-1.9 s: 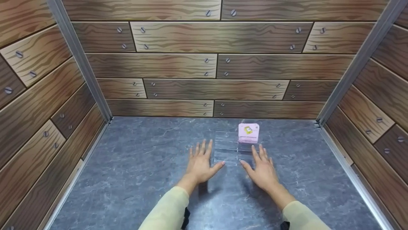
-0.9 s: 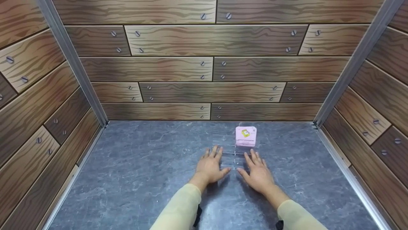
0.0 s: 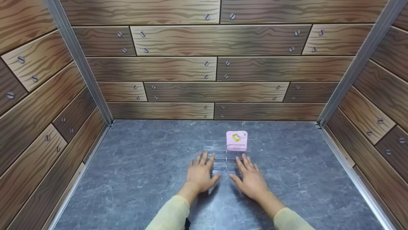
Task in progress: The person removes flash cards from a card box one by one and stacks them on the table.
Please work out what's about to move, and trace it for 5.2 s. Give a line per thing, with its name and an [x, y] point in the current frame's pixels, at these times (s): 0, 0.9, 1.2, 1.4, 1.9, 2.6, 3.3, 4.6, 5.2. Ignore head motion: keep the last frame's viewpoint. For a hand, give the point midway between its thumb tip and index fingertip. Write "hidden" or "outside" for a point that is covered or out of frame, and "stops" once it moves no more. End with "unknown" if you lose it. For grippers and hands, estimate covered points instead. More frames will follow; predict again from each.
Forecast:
clear acrylic card box: [226, 158] [217, 166] [215, 169] [214, 171] stops
pink pencil sharpener flash card: [237, 141] [228, 149] [226, 151] [224, 153] stops
left hand: [223, 166] [214, 176] [212, 179] [211, 181] [211, 182] [213, 175] [213, 175] [214, 164] [214, 163]
right hand: [239, 168] [230, 178] unknown

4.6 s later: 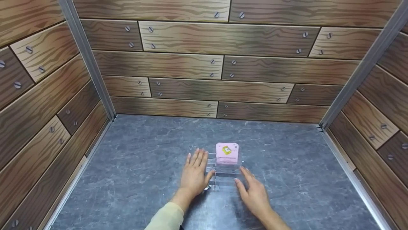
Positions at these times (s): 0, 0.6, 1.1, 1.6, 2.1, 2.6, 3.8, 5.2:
pink pencil sharpener flash card: [227, 153] [227, 153] [227, 153] [227, 153] [226, 153] [227, 153] [230, 153] [238, 142]
right hand: [243, 174] [250, 157] [246, 148] [241, 153] [238, 152] [239, 152] [241, 150] [249, 143]

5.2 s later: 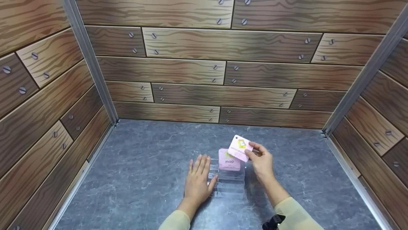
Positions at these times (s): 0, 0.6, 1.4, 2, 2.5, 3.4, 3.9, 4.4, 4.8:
pink pencil sharpener flash card: [240, 148] [247, 146] [261, 156] [261, 170] [259, 177] [259, 181] [260, 180] stops
right hand: [252, 149] [259, 149] [273, 159] [273, 171] [268, 177] [267, 182] [268, 182] [270, 182] [272, 181]

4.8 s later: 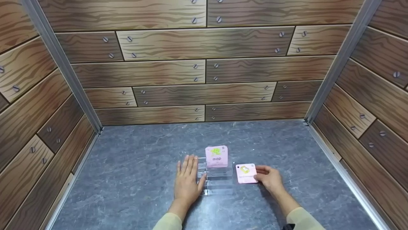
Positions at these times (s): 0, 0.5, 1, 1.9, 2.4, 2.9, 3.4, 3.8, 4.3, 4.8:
pink pencil sharpener flash card: [247, 173] [239, 179] stops
right hand: [260, 174] [263, 171] [262, 165] [246, 152] [238, 152] [232, 155] [227, 156] stops

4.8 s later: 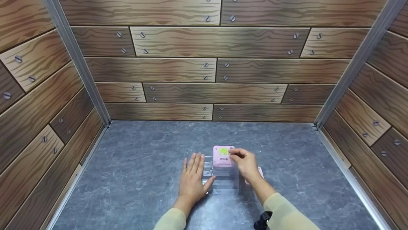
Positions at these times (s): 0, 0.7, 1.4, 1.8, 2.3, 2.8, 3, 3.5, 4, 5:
pink map flash card: [224, 157] [224, 156] [225, 155] [226, 155] [228, 154] [228, 154] [228, 154] [228, 152] [229, 149] [232, 145]
right hand: [234, 155] [234, 156] [236, 155] [237, 156] [239, 155] [238, 154] [239, 154] [241, 152] [242, 150] [244, 145]

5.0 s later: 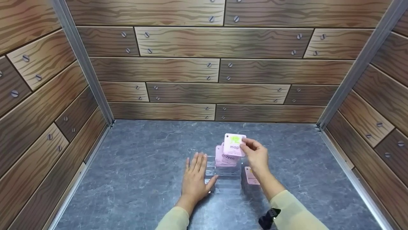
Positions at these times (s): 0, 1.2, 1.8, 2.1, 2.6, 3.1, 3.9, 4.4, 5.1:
pink map flash card: [235, 145] [246, 142] [255, 146] [260, 150] [262, 162] [262, 167] [258, 171] stops
right hand: [247, 145] [259, 144] [268, 149] [273, 152] [276, 163] [275, 168] [270, 172] stops

